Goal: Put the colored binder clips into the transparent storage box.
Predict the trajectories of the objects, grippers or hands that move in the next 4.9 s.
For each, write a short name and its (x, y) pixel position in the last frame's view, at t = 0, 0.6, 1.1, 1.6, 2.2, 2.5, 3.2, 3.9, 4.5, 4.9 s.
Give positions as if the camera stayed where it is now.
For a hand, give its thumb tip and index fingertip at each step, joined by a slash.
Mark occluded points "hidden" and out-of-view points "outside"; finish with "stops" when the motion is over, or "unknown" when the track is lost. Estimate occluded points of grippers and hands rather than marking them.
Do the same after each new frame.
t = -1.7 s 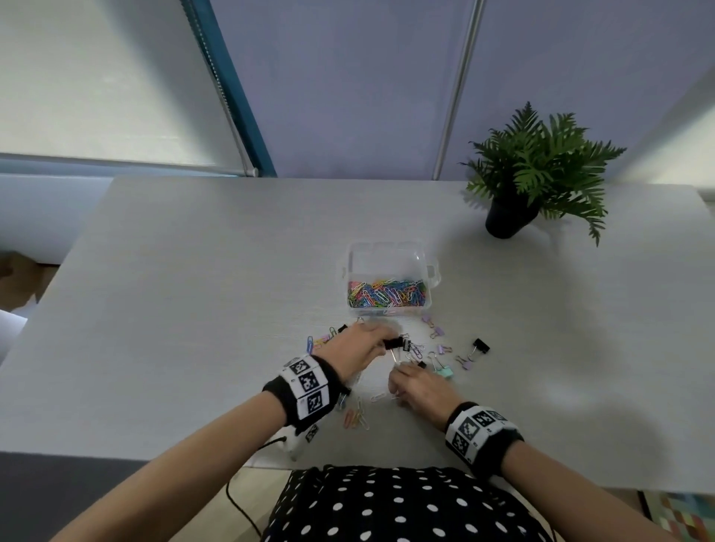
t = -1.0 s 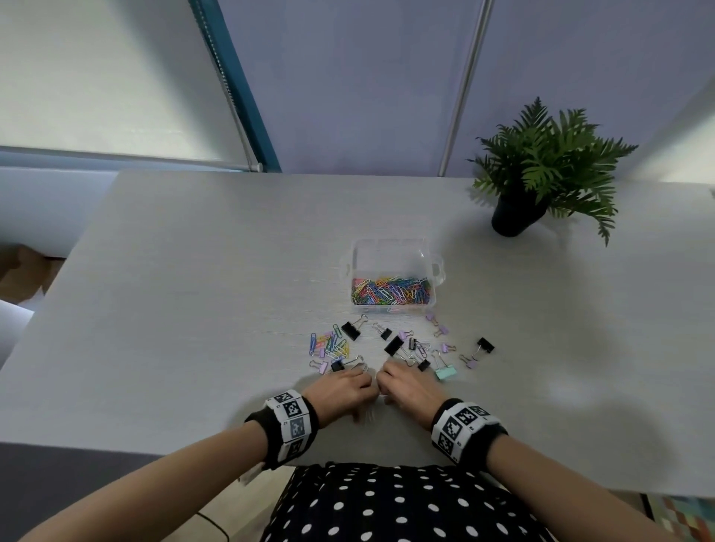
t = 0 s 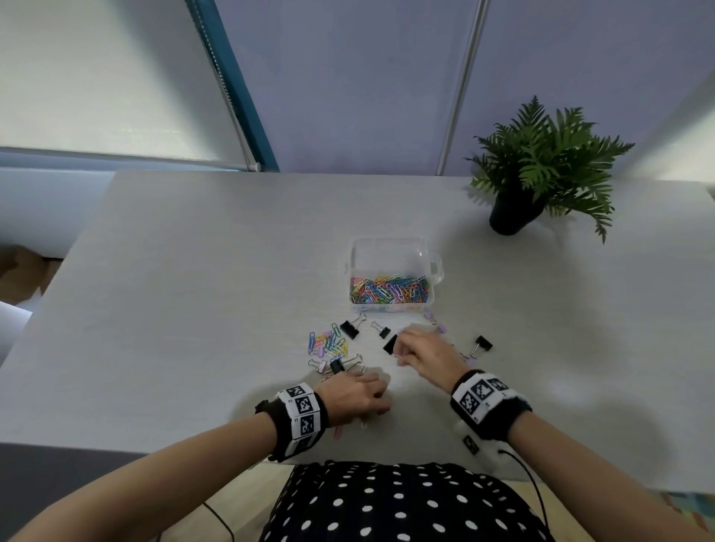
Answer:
large black binder clip: (349, 330) (349, 330) (349, 330) (363, 327) stops
large black binder clip: (336, 365) (336, 365) (336, 365) (336, 365) (368, 351) (372, 342) (382, 323) (388, 328) stops
bunch of colored paper clips: (363, 418) (364, 343) (364, 281) hidden hidden hidden hidden hidden hidden hidden
left hand: (352, 425)/(368, 418) (338, 440)/(364, 419) (357, 276)/(365, 277) (324, 295)/(338, 290) (314, 340)/(318, 338) (313, 391)/(322, 388) (326, 398)/(327, 395) (316, 414)/(321, 403) (336, 408)/(337, 400) (334, 388)/(342, 382)
right hand: (399, 359)/(398, 357) (400, 278)/(399, 277) (398, 311)/(390, 313) (385, 356)/(365, 342) (372, 351)/(371, 340) (378, 366)/(357, 350) (389, 376)/(378, 357) (339, 382)/(335, 368) (361, 372)/(355, 365) (342, 428)/(344, 431)

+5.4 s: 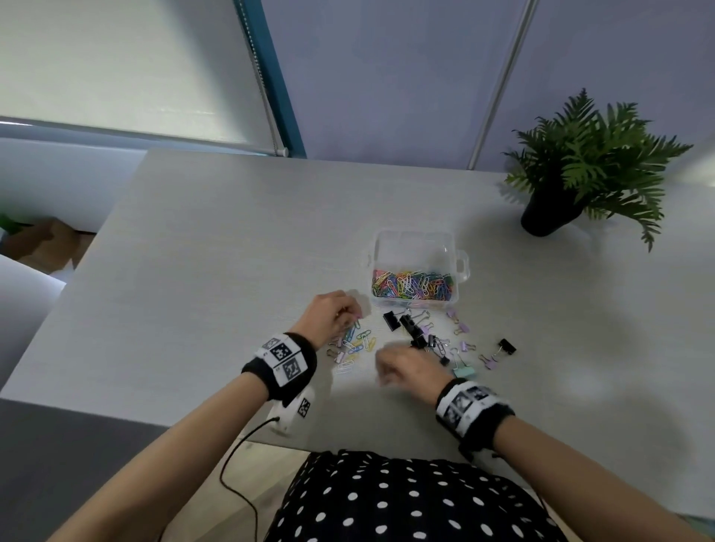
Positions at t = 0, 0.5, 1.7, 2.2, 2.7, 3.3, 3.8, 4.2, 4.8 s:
bunch of colored paper clips: (352, 342) (352, 342) (352, 342) (352, 342) (352, 342) (352, 342) (366, 359) (385, 370) (385, 370)
left hand: (352, 312)/(357, 314) (378, 277)/(391, 257) (366, 345)/(367, 323) (370, 345)/(366, 338) (377, 333)/(373, 326) (315, 325)/(316, 321) (344, 362)/(348, 363) (346, 345)/(346, 344) (359, 318)/(362, 319)
right hand: (379, 373)/(383, 375) (423, 288)/(413, 284) (410, 343)/(407, 326) (416, 333)/(410, 331) (409, 331)/(411, 324) (371, 347)/(372, 342) (385, 360)/(368, 351) (394, 348)/(397, 345) (413, 378)/(409, 368)

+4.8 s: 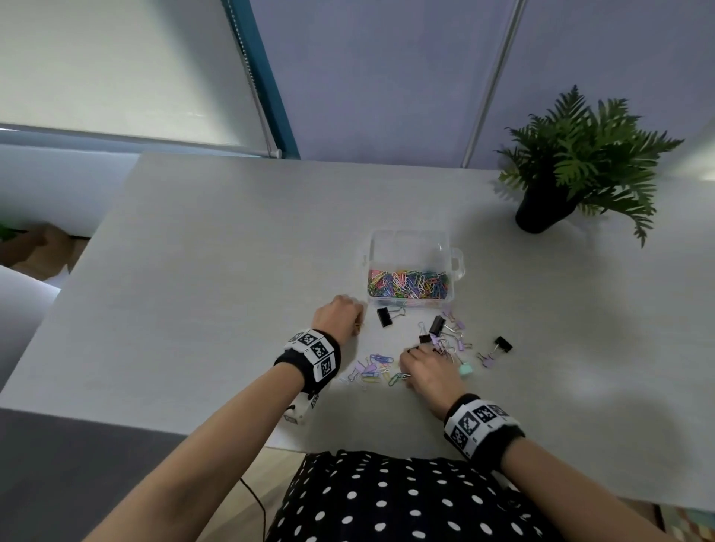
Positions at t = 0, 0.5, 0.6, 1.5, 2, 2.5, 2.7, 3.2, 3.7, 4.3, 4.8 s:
bunch of colored paper clips: (378, 370) (378, 370) (378, 370) (374, 368) (393, 352) (397, 344) (397, 341) (418, 312) (417, 268) hidden hidden
left hand: (355, 319)/(358, 319) (361, 307)/(364, 310) (373, 283)/(378, 288) (359, 368)/(362, 349) (353, 389)/(371, 377) (371, 375)/(369, 371) (362, 394)/(373, 373) (384, 315)/(388, 314) (398, 272)/(403, 264) (334, 369)/(339, 368) (360, 355)/(365, 349)
right hand: (410, 377)/(406, 367) (411, 331)/(416, 329) (421, 303)/(422, 300) (381, 368)/(381, 347) (397, 356)/(400, 351) (399, 351)/(401, 345) (399, 346)/(401, 342) (421, 317)/(424, 315) (427, 274)/(421, 267) (422, 389)/(416, 373) (400, 381)/(394, 376)

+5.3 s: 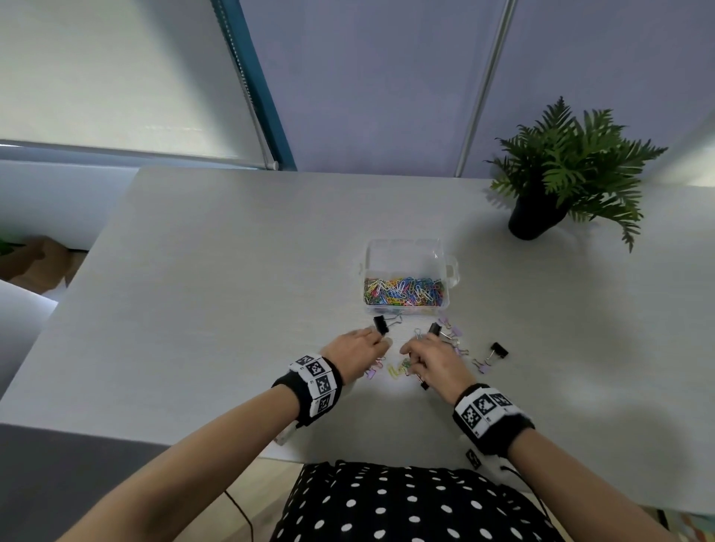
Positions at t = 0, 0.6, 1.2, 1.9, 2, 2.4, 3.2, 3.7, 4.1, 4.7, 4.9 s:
large black binder clip: (422, 355) (422, 355) (422, 355) (422, 355) (422, 355) (414, 368) (398, 393) (396, 335) (394, 290) (386, 274) (386, 274)
large black binder clip: (435, 330) (435, 330) (435, 330) (435, 330) (435, 330) (438, 324) (446, 314) (414, 254) (404, 260) stops
left hand: (373, 349)/(384, 340) (389, 363)/(390, 357) (385, 353)/(389, 345) (368, 298)/(389, 297) (395, 335)/(413, 327) (415, 360)/(430, 337) (400, 364)/(416, 348) (372, 413)/(396, 395) (407, 304)/(399, 283) (386, 320)/(390, 316) (375, 347)/(385, 321)
right hand: (411, 366)/(403, 354) (414, 382)/(405, 370) (418, 333)/(418, 328) (433, 304)/(424, 308) (436, 327)/(428, 324) (432, 351)/(428, 335) (434, 316)/(434, 319) (424, 253)/(422, 252) (429, 311)/(415, 287) (479, 326)/(464, 313) (500, 374)/(501, 341)

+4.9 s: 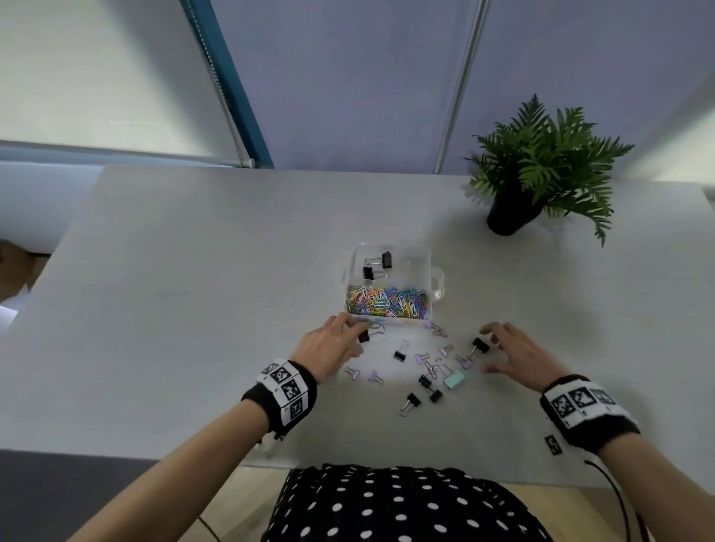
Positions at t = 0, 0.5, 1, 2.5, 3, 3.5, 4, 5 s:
large black binder clip: (363, 335) (365, 293) (368, 253) (363, 258) stops
mint green binder clip: (454, 380) (449, 381) (431, 275) (378, 271) stops
medium black binder clip: (480, 345) (472, 349) hidden hidden (470, 352) (464, 332) (455, 305) (407, 274)
small purple binder clip: (353, 372) (353, 372) (353, 372) (360, 375) (362, 298) (367, 278) (372, 261) (372, 261)
small purple binder clip: (437, 330) (437, 330) (437, 330) (437, 330) (437, 330) (437, 330) (437, 330) (438, 346)
left hand: (358, 347)/(368, 320) (364, 350)/(369, 335) (366, 253)/(375, 249) (358, 372)/(359, 365) (362, 298)/(357, 294) (365, 261)/(372, 260) (368, 403)/(400, 340) (392, 375)/(407, 359)
right hand: (482, 369)/(482, 336) (440, 385)/(438, 371) (437, 267)/(434, 262) (409, 293)/(408, 289) (458, 379)/(468, 337) (454, 367)/(450, 353) (443, 317)/(443, 313) (438, 361)/(437, 341)

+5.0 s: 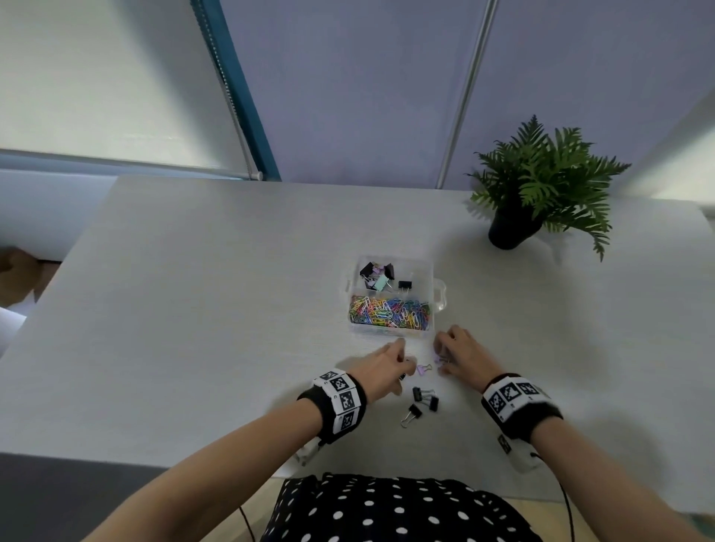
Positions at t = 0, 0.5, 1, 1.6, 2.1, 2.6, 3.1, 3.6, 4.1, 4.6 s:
small black binder clip: (433, 403) (433, 403) (433, 403) (433, 403) (433, 403) (433, 403) (433, 403) (431, 411) (444, 369) (411, 274)
small black binder clip: (417, 394) (417, 394) (417, 394) (417, 394) (417, 394) (417, 394) (421, 399) (417, 386) (393, 288) (396, 287)
small black binder clip: (402, 374) hidden hidden hidden (409, 271) (409, 271) (409, 271) (409, 271) (409, 271) hidden
small purple binder clip: (440, 358) (444, 365) hidden hidden hidden (438, 278) (404, 286) hidden hidden hidden
left hand: (394, 385)/(409, 369) (383, 383)/(397, 367) (371, 378)/(391, 357) (393, 266)/(400, 264) (409, 352)/(432, 351) (410, 372)/(417, 368) (410, 392)/(431, 392) (410, 375)/(415, 371) (386, 285)/(389, 278) (406, 409)/(427, 396)
right hand: (439, 372)/(439, 352) (445, 369)/(441, 361) (452, 364)/(444, 359) (451, 364)/(447, 356) (460, 370)/(454, 369) (437, 286)/(436, 279) (424, 283)/(416, 276) (431, 420)/(432, 397) (446, 378)/(441, 366) (422, 285)/(417, 269)

